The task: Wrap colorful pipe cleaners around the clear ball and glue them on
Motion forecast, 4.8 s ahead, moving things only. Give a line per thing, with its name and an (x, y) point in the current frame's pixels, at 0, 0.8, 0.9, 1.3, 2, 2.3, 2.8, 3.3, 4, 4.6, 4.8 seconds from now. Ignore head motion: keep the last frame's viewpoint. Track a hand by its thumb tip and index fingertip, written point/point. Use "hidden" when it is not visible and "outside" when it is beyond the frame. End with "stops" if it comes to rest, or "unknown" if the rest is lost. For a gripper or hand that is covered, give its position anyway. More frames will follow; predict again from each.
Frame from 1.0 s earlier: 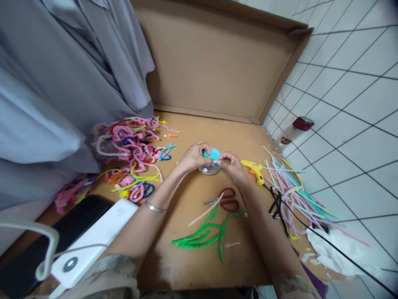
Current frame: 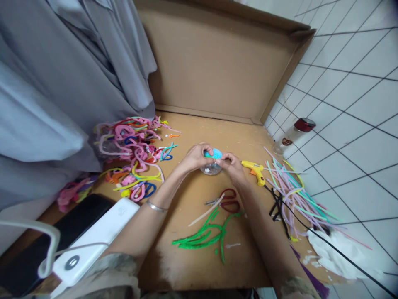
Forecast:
right hand: (216, 161)/(222, 160) (221, 159)/(226, 159) (221, 159)/(226, 159) (221, 159)/(226, 160) (221, 159)/(226, 159) (221, 159)/(226, 159) (214, 158)/(222, 151) (218, 159)/(224, 151) stops

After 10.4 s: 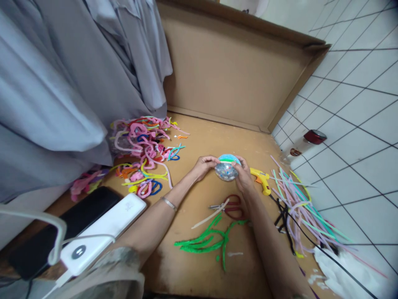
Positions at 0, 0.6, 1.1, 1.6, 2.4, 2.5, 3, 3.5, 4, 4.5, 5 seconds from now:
left hand: (218, 165)/(218, 163) (223, 162)/(217, 165) (223, 163)/(216, 158) (221, 160)/(222, 155) (222, 163)/(220, 154) (223, 165)/(221, 154) (223, 164)/(223, 155) (220, 162)/(223, 155) (218, 161)/(220, 155) (214, 161)/(216, 155) (216, 167)/(217, 158)
right hand: (232, 162)/(235, 158) (231, 163)/(234, 158) (230, 164)/(234, 158) (241, 159)/(234, 156) (229, 163)/(230, 157) (228, 164)/(230, 157) (226, 165)/(231, 157) (228, 164)/(233, 158) (231, 162)/(233, 157) (238, 161)/(237, 155) (224, 163)/(233, 155)

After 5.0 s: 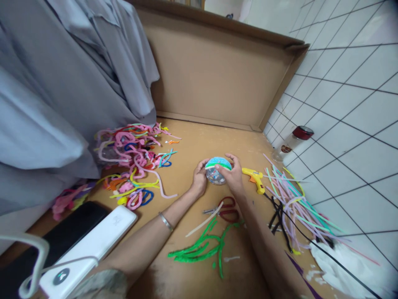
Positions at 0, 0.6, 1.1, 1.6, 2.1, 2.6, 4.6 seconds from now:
left hand: (208, 169)/(209, 161) (206, 161)/(209, 159) (212, 166)/(215, 158) (210, 163)/(212, 158) (211, 165)/(212, 160) (213, 165)/(211, 160) (220, 174)/(215, 157)

